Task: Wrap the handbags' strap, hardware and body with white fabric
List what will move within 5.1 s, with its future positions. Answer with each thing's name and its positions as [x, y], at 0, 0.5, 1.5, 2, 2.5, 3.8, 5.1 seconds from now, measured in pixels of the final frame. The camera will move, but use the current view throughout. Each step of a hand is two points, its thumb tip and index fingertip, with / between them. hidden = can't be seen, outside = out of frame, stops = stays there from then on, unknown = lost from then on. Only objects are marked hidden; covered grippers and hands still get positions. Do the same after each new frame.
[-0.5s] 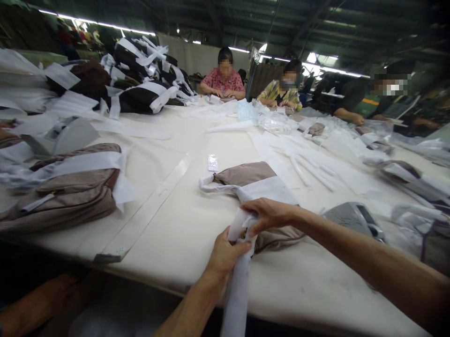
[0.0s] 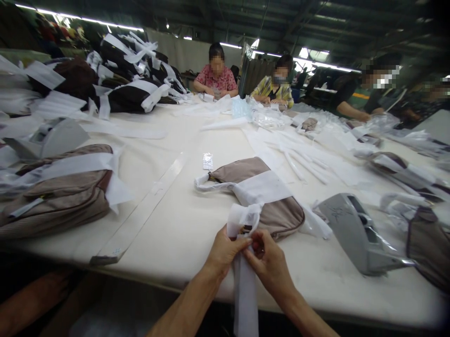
taupe handbag wrapped in white fabric: [257, 193] [263, 189] [259, 190] [255, 192] [254, 194] [248, 198] [253, 197]
white fabric strip: [243, 220] [261, 222] [261, 221] [247, 219] [245, 220] [235, 225] [235, 230]
left hand: [252, 241]/[248, 226] [263, 241]/[263, 230] [266, 239]/[265, 231] [256, 238]/[255, 234] [247, 237]/[251, 236] [239, 242]/[237, 246] [239, 242]/[236, 220]
right hand: [248, 250]/[254, 244] [265, 250]/[270, 233] [276, 234]/[276, 231] [264, 242]/[260, 230] [254, 243]/[251, 232] [242, 228]/[234, 218] [241, 224]/[236, 226]

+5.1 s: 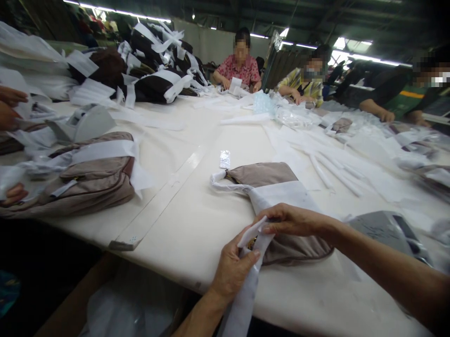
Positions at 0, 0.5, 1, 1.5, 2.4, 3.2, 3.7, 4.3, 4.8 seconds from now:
piece of clear tape: hidden hidden hidden hidden hidden hidden outside outside [267, 239]
left hand: [259, 252]/[256, 226] [257, 251]/[251, 228] [259, 254]/[257, 242] [256, 252]/[256, 246] [262, 244]/[261, 239] [267, 239]/[254, 236] [262, 237]/[251, 233] [267, 240]/[257, 237] [263, 243]/[261, 243]
right hand: [265, 232]/[257, 233] [262, 227]/[262, 228] [268, 233]/[266, 241] [279, 219]/[271, 220] [264, 240]/[260, 239] outside outside outside [275, 244]/[277, 253]

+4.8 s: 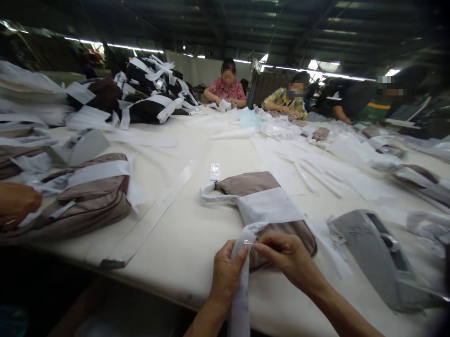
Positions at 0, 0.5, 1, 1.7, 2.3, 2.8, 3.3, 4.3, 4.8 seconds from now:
white fabric strip: [246, 241] [245, 242] [243, 237] [245, 235] [245, 235] [251, 236] [243, 230] [246, 229] [247, 229]
piece of clear tape: [249, 243] [248, 239] [250, 236] [247, 232] hidden hidden hidden hidden hidden
left hand: [248, 248]/[248, 249] [247, 248]/[248, 249] [244, 243]/[243, 246] [246, 241]/[247, 244] [245, 242]/[247, 241] [243, 245]/[244, 233] [245, 247]/[241, 236] [242, 245]/[242, 238] [245, 244]/[245, 239]
right hand: [255, 246]/[259, 256] [248, 238]/[259, 250] [260, 242]/[261, 247] [249, 235]/[249, 240] [243, 236]/[240, 239] [250, 224]/[249, 230] [254, 236]/[252, 228] [251, 255]/[246, 242] [250, 250]/[242, 246]

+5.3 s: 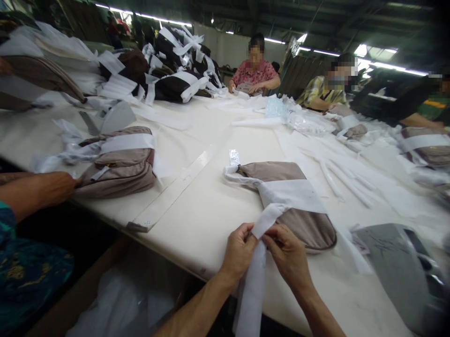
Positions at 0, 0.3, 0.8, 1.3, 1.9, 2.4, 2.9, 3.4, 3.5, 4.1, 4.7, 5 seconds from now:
taupe handbag wrapped in white fabric: [288, 198] [290, 199] [291, 199] [291, 197] [294, 196] [298, 195] [296, 196] [295, 195] [294, 194] [296, 197] [294, 192] [294, 192]
white fabric strip: [266, 221] [263, 220] [271, 222] [270, 223] [276, 224] [276, 222] [275, 219] [278, 220] [277, 219] [281, 220] [289, 220] [287, 222]
piece of clear tape: hidden hidden hidden hidden hidden hidden hidden hidden outside outside [286, 238] [284, 236]
left hand: [262, 234]/[263, 228] [263, 233]/[261, 228] [262, 234]/[261, 229] [261, 234]/[263, 226] [272, 241]/[262, 226] [277, 235]/[273, 232] [278, 235]/[269, 231] [282, 236]/[271, 231] [282, 236]/[271, 231] [284, 234]/[277, 234] [289, 237]/[285, 235] [288, 236]/[285, 234]
right hand: [266, 236]/[263, 235] [268, 235]/[263, 232] [265, 235]/[270, 247] [267, 232]/[277, 233] [279, 232]/[289, 233] [280, 233]/[290, 234] [399, 267]/[387, 257] outside outside outside [291, 238]/[298, 248] [289, 235]/[297, 246]

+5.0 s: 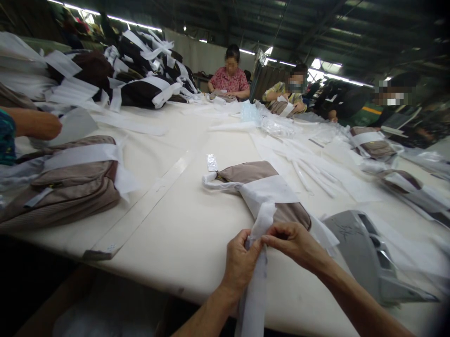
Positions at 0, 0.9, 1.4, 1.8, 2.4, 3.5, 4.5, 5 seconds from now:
taupe handbag wrapped in white fabric: [266, 195] [266, 193] [275, 193] [276, 192] [274, 195] [280, 199] [279, 204] [270, 212]
white fabric strip: [262, 225] [262, 221] [260, 219] [261, 219] [266, 223] [263, 218] [270, 244] [258, 247]
piece of clear tape: [260, 240] [258, 236] [263, 230] hidden hidden hidden hidden hidden
left hand: [263, 239]/[262, 237] [259, 239]/[259, 236] [258, 234]/[255, 234] [260, 235]/[258, 233] [256, 231]/[263, 228] [267, 234]/[258, 225] [280, 267]/[276, 253] [236, 209]/[236, 215]
right hand: [264, 238]/[272, 248] [262, 237]/[271, 244] [274, 239]/[271, 227] [267, 233]/[265, 224] [264, 240]/[258, 239] [288, 250]/[281, 240] [281, 263]/[274, 257] [306, 210]/[310, 201]

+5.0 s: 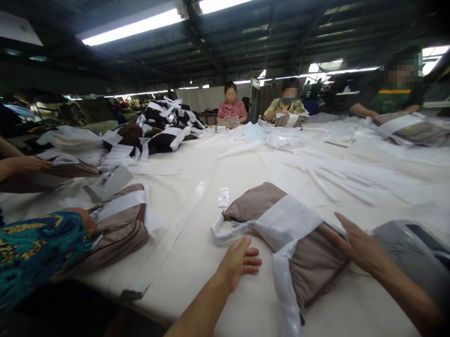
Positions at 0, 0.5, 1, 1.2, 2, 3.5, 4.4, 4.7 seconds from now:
taupe handbag wrapped in white fabric: [288, 234] [256, 252] [267, 251] [269, 248] [291, 261] [286, 271] [283, 271] [282, 269]
white fabric strip: [283, 279] [241, 254] [195, 228] [193, 227] hidden hidden hidden hidden
left hand: [248, 236]/[251, 242] [249, 225]/[251, 213] [260, 275]/[259, 248] [258, 274]/[260, 247] [234, 250]/[225, 236] [269, 257]/[264, 263] [281, 248]/[282, 256] [294, 270]/[298, 283]
right hand: [327, 228]/[332, 216] [323, 305]/[313, 300] [309, 230]/[308, 229] [321, 218]/[316, 217] unknown

